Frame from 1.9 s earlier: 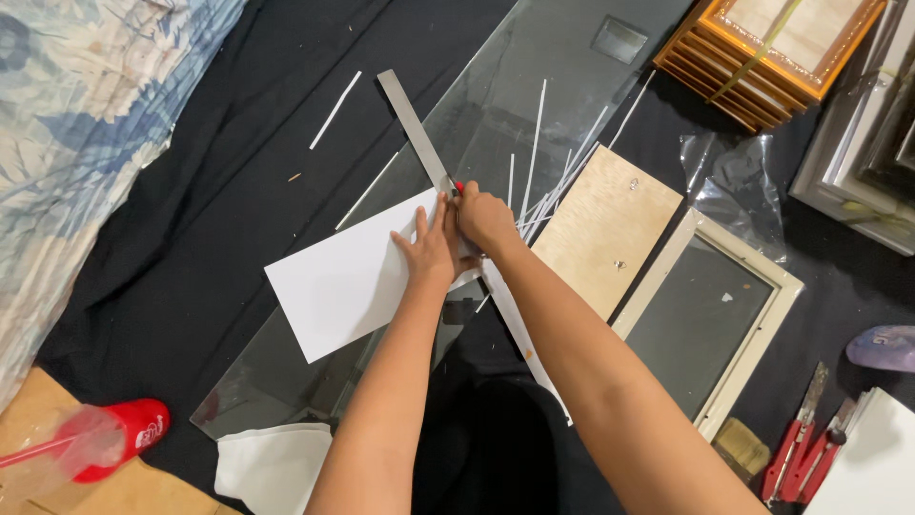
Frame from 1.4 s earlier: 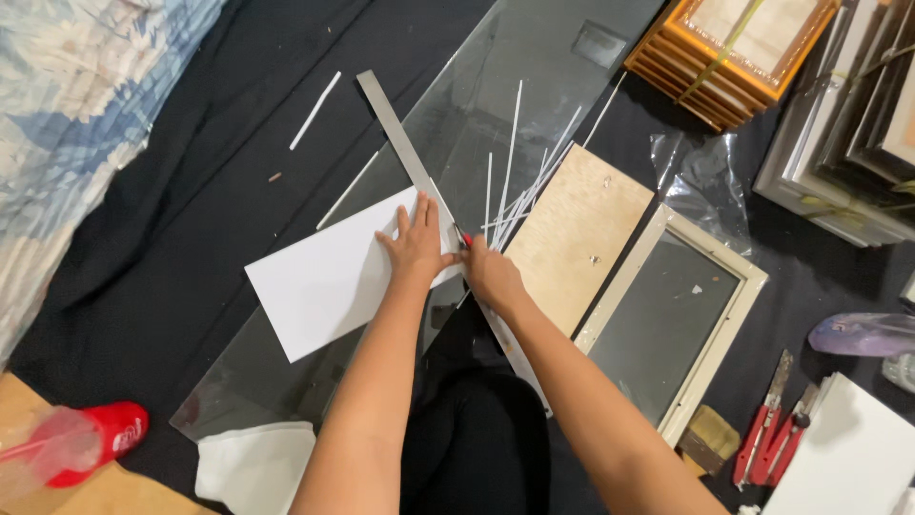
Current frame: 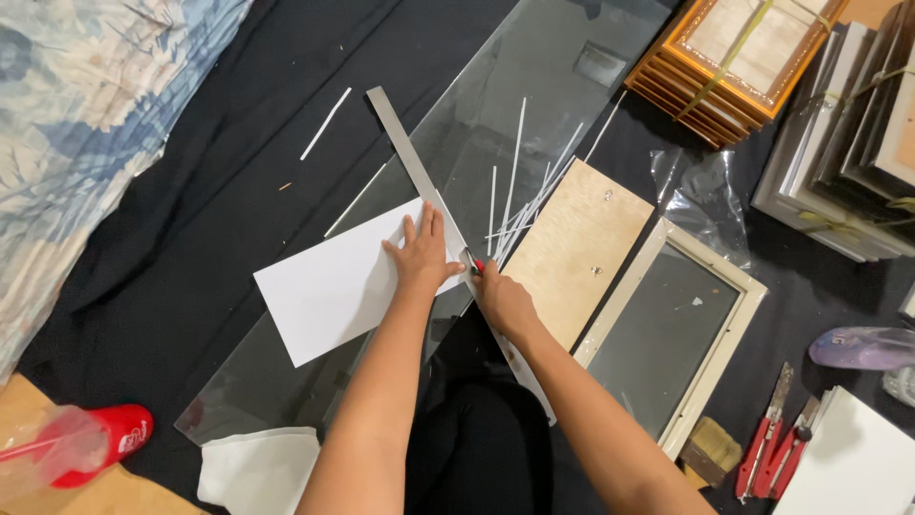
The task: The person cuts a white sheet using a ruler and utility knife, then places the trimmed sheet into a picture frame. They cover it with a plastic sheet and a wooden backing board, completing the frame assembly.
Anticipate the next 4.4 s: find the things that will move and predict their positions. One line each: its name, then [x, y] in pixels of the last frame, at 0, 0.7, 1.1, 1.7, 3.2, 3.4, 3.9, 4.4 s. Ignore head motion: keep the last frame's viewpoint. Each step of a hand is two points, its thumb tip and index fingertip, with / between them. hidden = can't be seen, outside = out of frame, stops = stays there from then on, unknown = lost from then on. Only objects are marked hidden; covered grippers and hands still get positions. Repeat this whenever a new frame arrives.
white rectangular sheet: [359, 280] [358, 279] [357, 282] [358, 278] [381, 273] [411, 255] [408, 236] [408, 225]
long metal ruler: [460, 255] [458, 253] [459, 255] [460, 253] [492, 246] [499, 241] [496, 240] [473, 239]
red utility knife: [479, 267] [491, 291] [508, 274] [497, 297] [537, 318] [537, 317] [536, 316] [513, 305]
left hand: [460, 269]/[436, 213] [462, 268]/[437, 213] [460, 269]/[436, 215] [461, 267]/[437, 211] [402, 285]/[372, 254] [417, 266]/[385, 241] [430, 311]/[406, 277] [437, 297]/[408, 268]
right hand: [473, 279]/[487, 284] [487, 303]/[500, 309] [498, 283]/[511, 293] [490, 310]/[504, 314] [510, 325]/[515, 322] [508, 327]/[515, 322] [508, 327]/[516, 318] [492, 330]/[512, 316]

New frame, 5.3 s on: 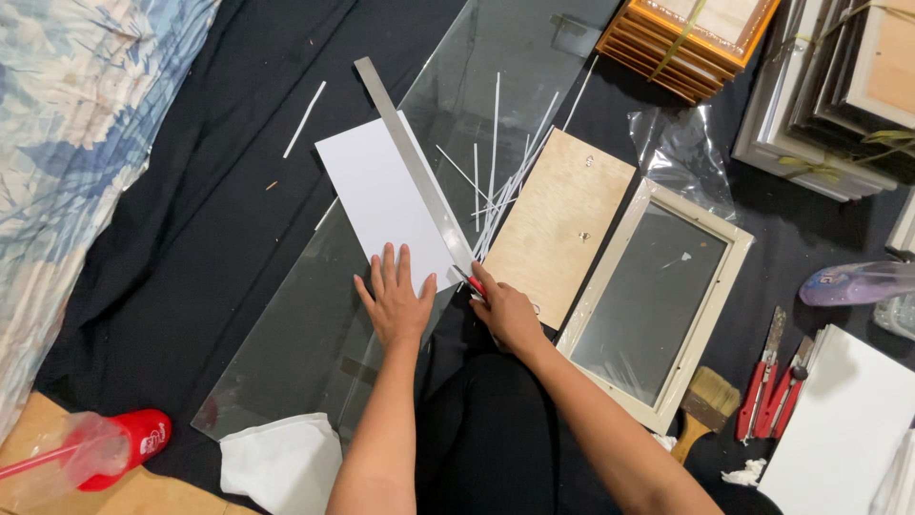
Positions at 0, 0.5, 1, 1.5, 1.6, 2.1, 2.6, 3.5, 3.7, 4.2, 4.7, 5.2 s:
left hand: [434, 275]/[404, 249] [433, 274]/[405, 247] [433, 274]/[405, 248] [433, 275]/[405, 247] [433, 275]/[405, 247] [433, 275]/[404, 247] [433, 275]/[404, 247] [434, 274]/[405, 247] [434, 274]/[404, 247] [434, 274]/[405, 247] [433, 274]/[405, 247] [447, 217]/[433, 187]

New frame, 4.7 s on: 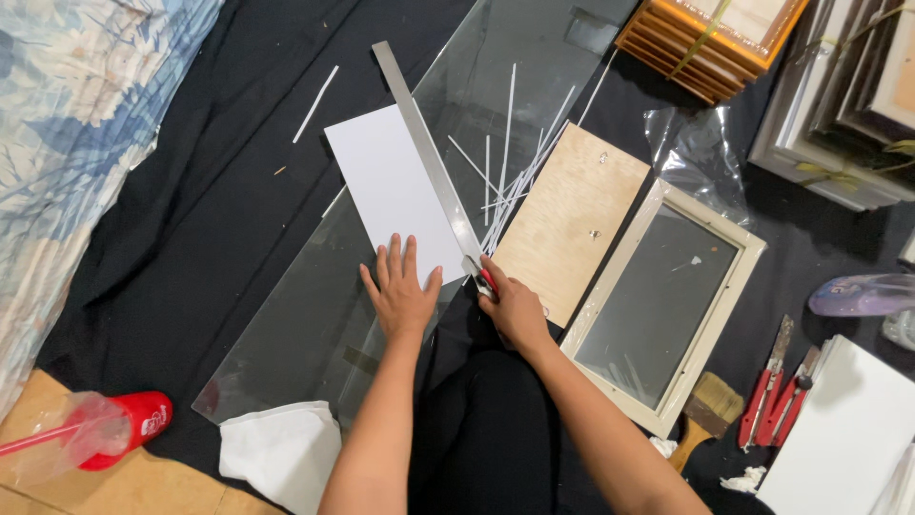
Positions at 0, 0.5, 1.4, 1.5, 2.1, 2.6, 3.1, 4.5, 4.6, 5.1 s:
red utility knife: [485, 279] [485, 277] [494, 289] [494, 289] [494, 290] [496, 288] [496, 289] [453, 134] [442, 122] [423, 117]
left hand: [439, 267]/[412, 239] [455, 210]/[442, 179] [455, 212]/[442, 181] [455, 212]/[443, 182] [455, 211]/[443, 180] [456, 212]/[442, 181] [454, 212]/[443, 182] [444, 190]/[417, 126] [436, 190]/[418, 125] [401, 159]/[419, 122]
right hand: [480, 299]/[484, 260] [480, 297]/[483, 257] [491, 319]/[495, 278] [491, 318]/[495, 278] [491, 317]/[493, 277] [491, 317]/[493, 276] [491, 318]/[493, 276] [454, 150]/[464, 152] [441, 134]/[454, 137] [429, 129]/[434, 134]

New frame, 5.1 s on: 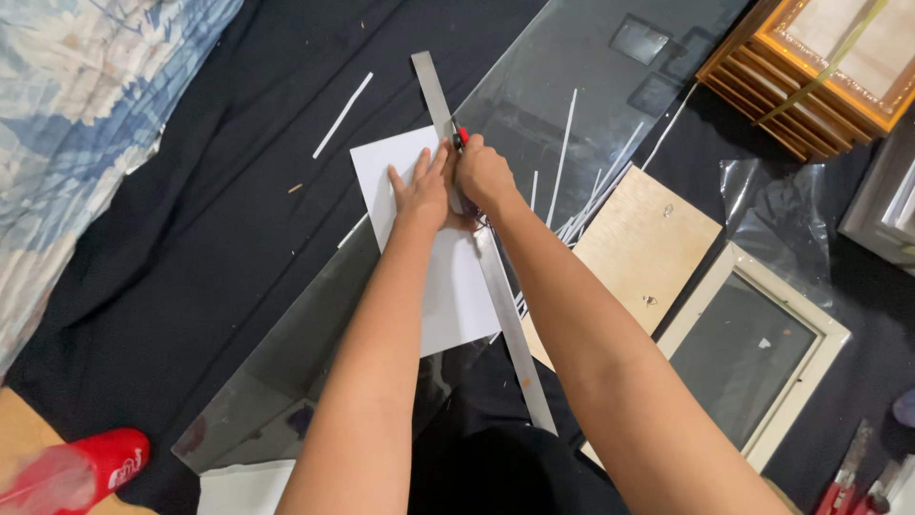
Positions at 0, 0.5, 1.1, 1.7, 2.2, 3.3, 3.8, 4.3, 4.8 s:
red utility knife: [462, 139] [467, 156] [498, 182] [467, 136] [489, 212] [477, 141] [471, 154] [500, 245] [502, 243]
left hand: [433, 193]/[458, 151] [428, 198]/[457, 146] [466, 226]/[456, 149] [435, 204]/[459, 151] [467, 224]/[457, 148] [445, 208]/[460, 144] [438, 200]/[455, 145] [476, 224]/[467, 169] [484, 264]/[486, 216]
right hand: [467, 154]/[472, 159] [477, 176]/[478, 178] [495, 199]/[505, 207] [469, 152]/[479, 157] [495, 231]/[499, 237] [476, 154]/[487, 161] [474, 168]/[483, 172] [501, 265]/[506, 270] [500, 264]/[507, 267]

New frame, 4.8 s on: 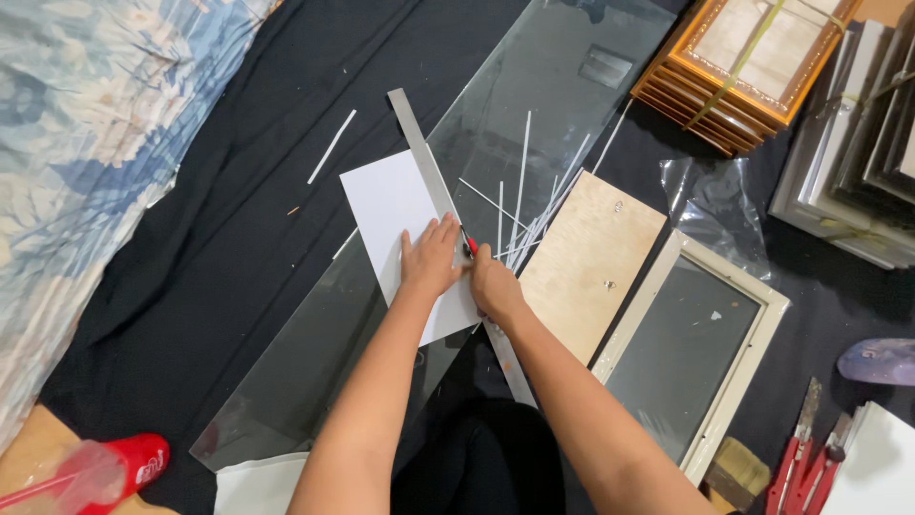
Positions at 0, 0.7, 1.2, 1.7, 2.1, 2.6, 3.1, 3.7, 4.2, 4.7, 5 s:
red utility knife: [472, 246] [475, 263] [496, 304] [484, 270] [486, 281] [501, 319] [497, 299] [492, 295] [499, 298] [494, 299] [504, 323]
right hand: [471, 264]/[479, 268] [481, 281]/[484, 286] [497, 323]/[503, 328] [483, 283]/[493, 290] [485, 299]/[493, 303] [501, 338]/[507, 342] [494, 314]/[503, 320] [491, 312]/[501, 316] [496, 311]/[504, 319] [493, 313]/[501, 320] [502, 341]/[510, 344]

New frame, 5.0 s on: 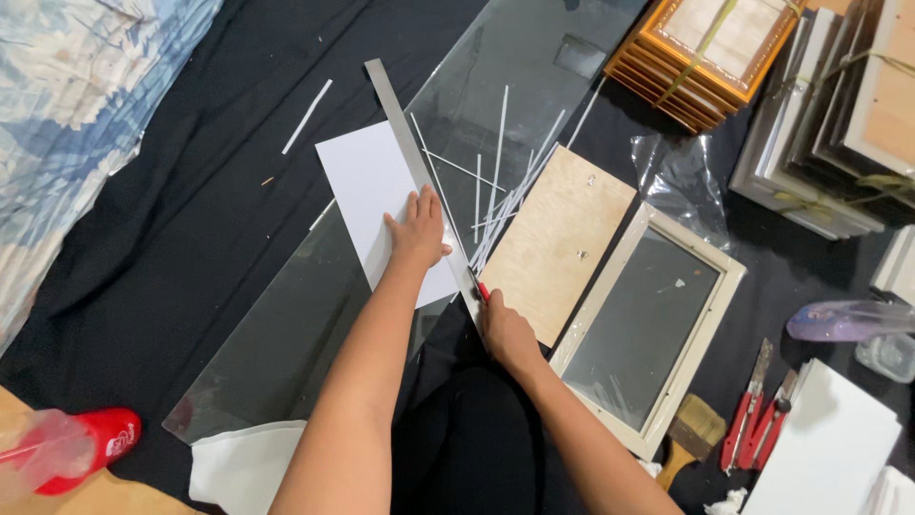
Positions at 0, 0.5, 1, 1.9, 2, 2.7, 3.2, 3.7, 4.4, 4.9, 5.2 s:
white rectangular sheet: [389, 216] [388, 204] [385, 190] stops
red utility knife: [483, 292] [526, 298] [476, 258] [474, 256] [474, 257] [472, 253] [472, 244] [473, 249] [475, 246] [471, 256] [474, 266]
left hand: [448, 250]/[434, 197] [443, 237]/[430, 193] [442, 225]/[429, 182] [441, 224]/[429, 185] [441, 224]/[430, 184] [466, 271]/[454, 243] [468, 267]/[456, 242] [466, 268]/[455, 238] [469, 267]/[455, 239] [462, 277]/[455, 240] [464, 278]/[455, 238]
right hand: [481, 308]/[489, 312] [521, 311]/[524, 318] [473, 269]/[480, 278] [469, 269]/[477, 278] [469, 269]/[477, 278] [472, 268]/[480, 274] [470, 259]/[484, 264] [471, 266]/[481, 268] [473, 257]/[486, 262] [471, 271]/[478, 277] [478, 281]/[481, 287]

